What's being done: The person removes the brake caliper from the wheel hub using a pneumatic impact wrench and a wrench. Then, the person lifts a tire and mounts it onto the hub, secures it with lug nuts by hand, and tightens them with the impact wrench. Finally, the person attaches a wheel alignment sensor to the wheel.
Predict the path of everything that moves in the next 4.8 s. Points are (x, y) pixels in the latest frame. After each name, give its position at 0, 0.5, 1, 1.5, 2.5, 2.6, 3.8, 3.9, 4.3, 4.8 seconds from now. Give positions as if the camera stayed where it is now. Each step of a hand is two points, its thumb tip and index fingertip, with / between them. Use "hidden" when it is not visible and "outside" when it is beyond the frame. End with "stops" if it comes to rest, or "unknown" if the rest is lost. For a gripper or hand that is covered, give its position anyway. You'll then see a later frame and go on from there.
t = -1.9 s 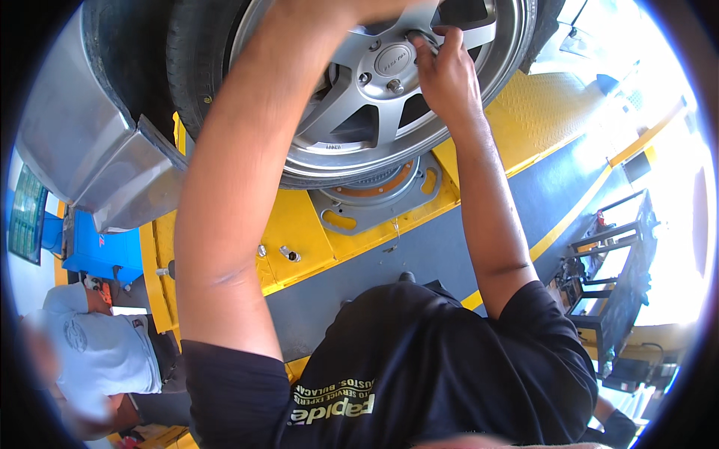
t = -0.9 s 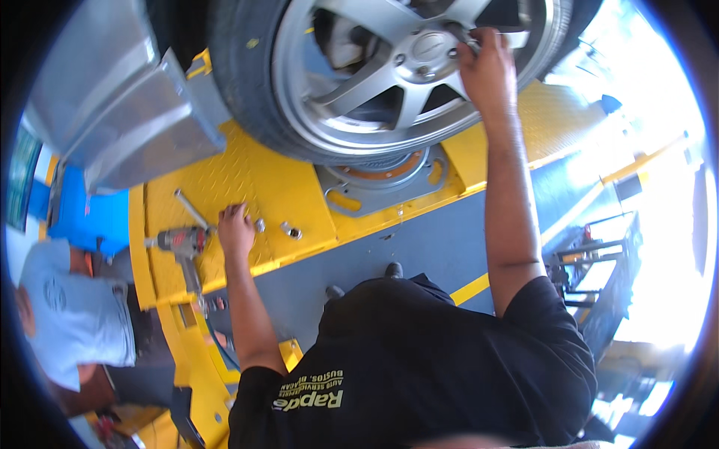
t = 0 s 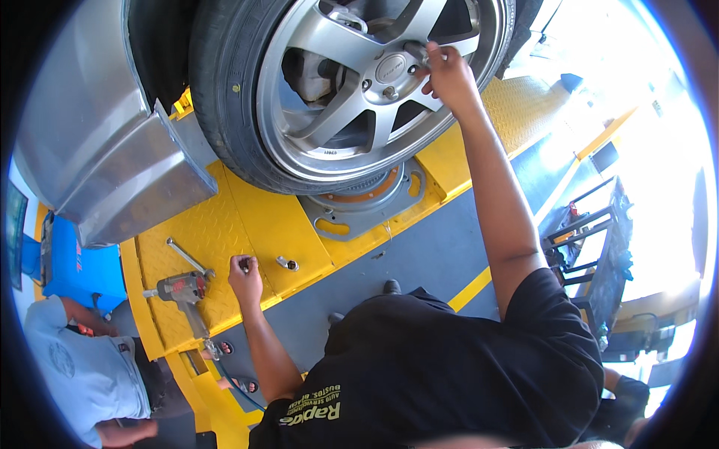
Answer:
long chrome lug nut socket: (420, 53) (419, 56) (421, 55) (419, 83) (412, 149) (411, 152) (377, 96) (380, 99) (378, 92) (381, 99)
chrome lug nut: (245, 265) (280, 249) (341, 205) (375, 170) (415, 120) (425, 121) hidden hidden hidden hidden
chrome lug nut: hidden hidden (325, 234) (338, 189) (376, 142) (386, 140) hidden hidden (377, 126) hidden
left hand: (254, 258)/(249, 258) (271, 245)/(269, 243) (317, 209)/(321, 207) (347, 182)/(342, 167) (378, 142)/(372, 131) (389, 143)/(382, 132) (365, 98)/(389, 98) (367, 96)/(389, 97) (370, 96)/(382, 100) (371, 97)/(381, 102)
right hand: (416, 53)/(431, 55) (420, 52)/(422, 62) (418, 56)/(426, 58) (413, 51)/(425, 48) (412, 159)/(410, 141) (415, 160)/(411, 145) (379, 100)/(394, 100) (380, 106)/(397, 98) (387, 105)/(399, 108) (390, 109)/(398, 107)

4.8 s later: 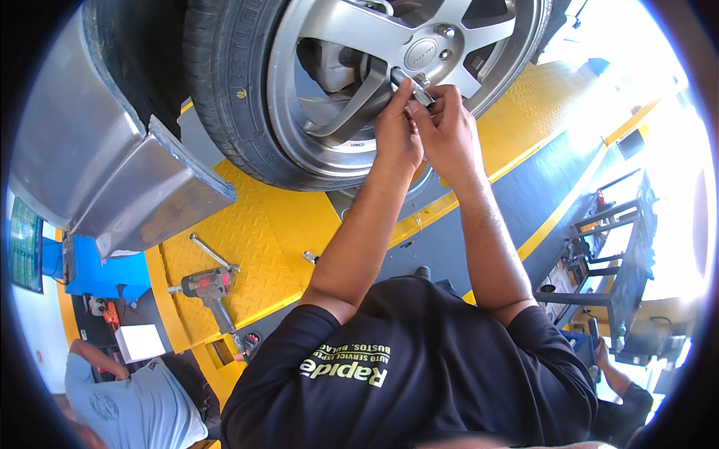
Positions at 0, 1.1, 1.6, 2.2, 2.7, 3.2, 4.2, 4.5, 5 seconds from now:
long chrome lug nut socket: (412, 88) (407, 90) (407, 87) (405, 86) (400, 81) (416, 115) (446, 191) (467, 176) (449, 70)
chrome lug nut: hidden (407, 123) (407, 121) (397, 135) (349, 241) (303, 241) (422, 180) (451, 167) hidden
left hand: (401, 85)/(412, 91) (390, 88)/(403, 97) (397, 87)/(410, 95) (383, 109)/(399, 114) (358, 248)/(362, 232) (300, 246)/(302, 235) (412, 189)/(411, 170) (452, 175)/(454, 160) (429, 77)/(446, 75)
right hand: (423, 100)/(431, 97) (421, 97)/(425, 116) (422, 94)/(420, 123) (411, 93)/(411, 118) (404, 84)/(417, 77) (410, 75)/(415, 79) (437, 204)/(438, 177) (469, 178)/(458, 172) (454, 85)/(460, 69)

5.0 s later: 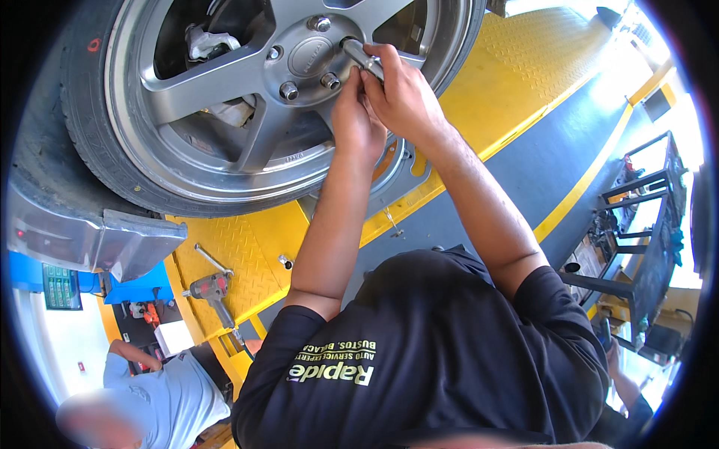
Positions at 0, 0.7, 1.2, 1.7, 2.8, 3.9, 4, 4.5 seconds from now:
long chrome lug nut socket: (364, 58) (367, 50) (368, 53) (370, 55) (368, 47) (382, 39) (379, 40) (368, 41)
chrome lug nut: (282, 259) (282, 259) (282, 259) (282, 259) (282, 259) (287, 262) (285, 261) (267, 248)
left hand: (347, 72)/(367, 63) (356, 50)/(378, 52) (355, 52)/(384, 53) (345, 54)/(379, 47) (337, 207)/(346, 201) (289, 267)/(287, 254) (287, 265)/(284, 255) (274, 253)/(268, 242)
right hand: (366, 77)/(373, 53) (376, 66)/(395, 64) (372, 69)/(389, 58) (369, 61)/(386, 51) (364, 54)/(386, 48) (377, 50)/(407, 45) (374, 32)/(397, 48) (368, 39)/(384, 60)

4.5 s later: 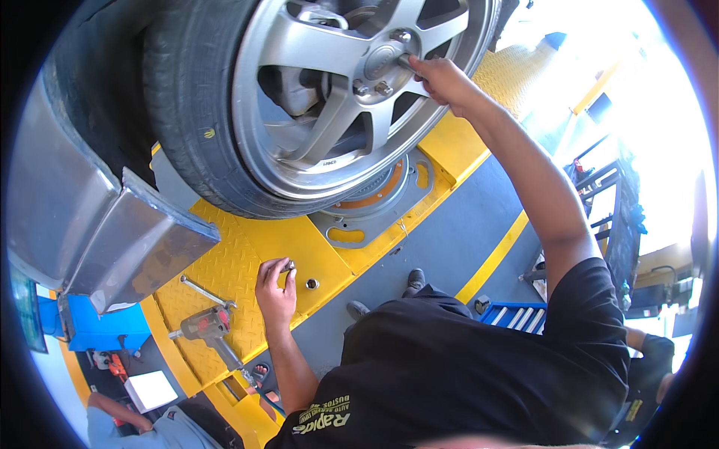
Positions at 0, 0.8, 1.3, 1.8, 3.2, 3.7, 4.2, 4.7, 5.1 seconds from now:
long chrome lug nut socket: (409, 62) (426, 94) (434, 159) (390, 86) (377, 63) (380, 62) (374, 64) stops
chrome lug nut: (289, 266) (412, 148) (435, 151) (391, 65) hidden hidden hidden hidden hidden
left hand: (294, 272)/(288, 260) (403, 161)/(395, 145) (423, 172)/(424, 150) (363, 98)/(385, 84) (351, 61)/(382, 59) (358, 63)/(388, 55) (347, 63)/(381, 57) (355, 58)/(391, 55) (341, 61)/(381, 52)
right hand: (411, 59)/(418, 79) (435, 94)/(432, 105) (445, 155)/(430, 157) (395, 106)/(402, 91) (385, 78)/(398, 67) (385, 77)/(398, 81) (382, 69)/(388, 73) (388, 67)/(393, 72) (389, 66)/(389, 81)

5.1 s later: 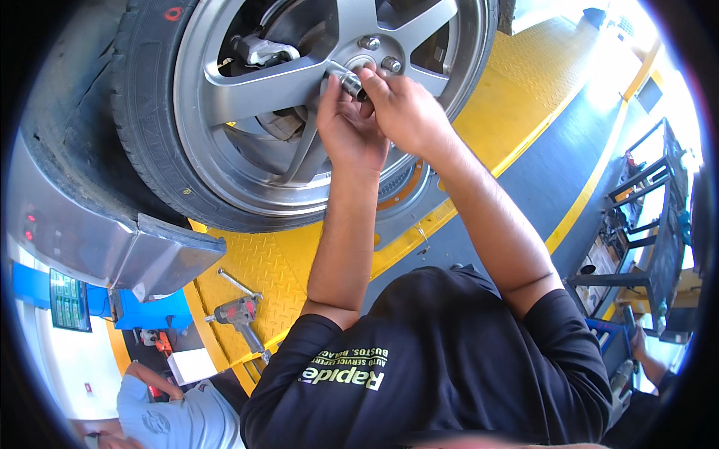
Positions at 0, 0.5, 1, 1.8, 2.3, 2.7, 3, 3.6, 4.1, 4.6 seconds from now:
long chrome lug nut socket: (345, 79) (328, 80) (320, 88) (330, 85) (338, 87) (339, 77) hidden hidden hidden (348, 81)
gray pneumatic impact wrench: (237, 314) (237, 314) (237, 314) (237, 314) (237, 314) (237, 314) (237, 314) (237, 314) (257, 303) (238, 354)
chrome deep socket: (210, 319) (210, 319) (210, 319) (210, 319) (210, 319) (210, 319) (210, 319) (210, 319) (214, 314) (202, 352)
left hand: (316, 81)/(357, 63) (200, 120)/(157, 127) (171, 96)/(140, 106) (198, 160)/(185, 160) (202, 152)/(191, 156) (362, 289)/(358, 289) (358, 346)/(352, 347) (231, 330)/(224, 334) (226, 299)/(226, 307) (205, 348)/(212, 342)
right hand: (353, 83)/(369, 93) (345, 72)/(357, 74) (336, 90)/(358, 67) (350, 78)/(364, 60) (359, 53)/(362, 83) (345, 51)/(354, 68) (336, 54)/(351, 56) (373, 41)/(391, 21) (347, 225)/(352, 215) (255, 382)/(242, 362)

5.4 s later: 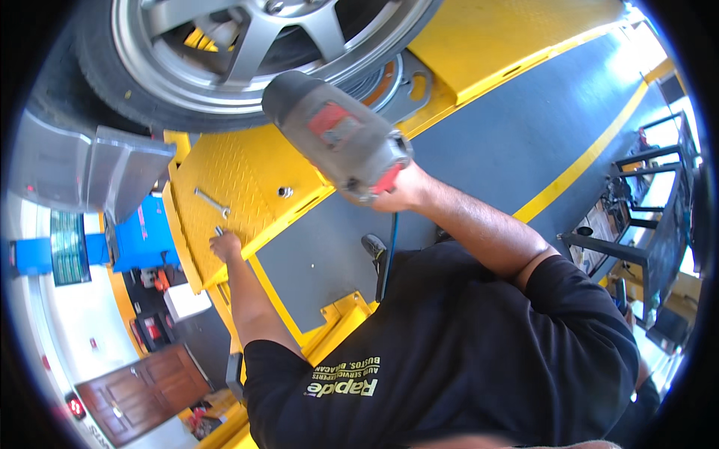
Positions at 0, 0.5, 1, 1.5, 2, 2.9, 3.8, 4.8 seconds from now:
gray pneumatic impact wrench: (339, 137) (427, 69) (406, 48) (392, 44) (399, 47) (345, 42) (367, 48) (415, 93)
left hand: (224, 229)/(213, 242) (236, 232)/(218, 241) (281, 39)/(300, 25) (275, 11)/outside (271, 17)/outside outside unknown
right hand: (341, 187)/(329, 165) (393, 118)/(378, 85) (361, 97)/(347, 61) (364, 78)/(362, 72) (383, 64)/(377, 51) (351, 78)/(347, 24) (347, 68)/(342, 31) (420, 119)/(411, 69)

